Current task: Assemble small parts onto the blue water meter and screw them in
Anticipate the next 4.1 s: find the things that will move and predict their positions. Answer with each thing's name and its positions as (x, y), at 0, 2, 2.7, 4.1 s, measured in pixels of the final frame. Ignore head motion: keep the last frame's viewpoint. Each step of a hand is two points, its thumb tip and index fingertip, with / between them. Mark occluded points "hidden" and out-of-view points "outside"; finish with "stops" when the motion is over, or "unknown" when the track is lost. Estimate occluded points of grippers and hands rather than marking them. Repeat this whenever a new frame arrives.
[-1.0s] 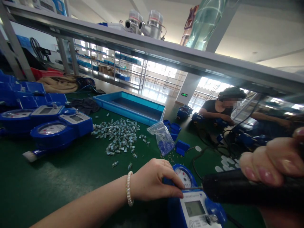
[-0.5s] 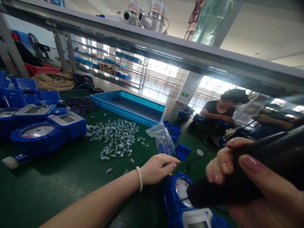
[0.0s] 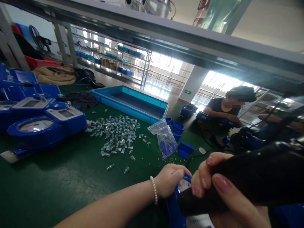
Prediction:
black electric screwdriver: (240, 181) hidden (275, 178) outside
blue water meter: (189, 215) (201, 216) (199, 213) (204, 213)
left hand: (186, 171)/(192, 183) (195, 182)/(200, 180) (190, 181)/(197, 183) (190, 179)/(196, 182)

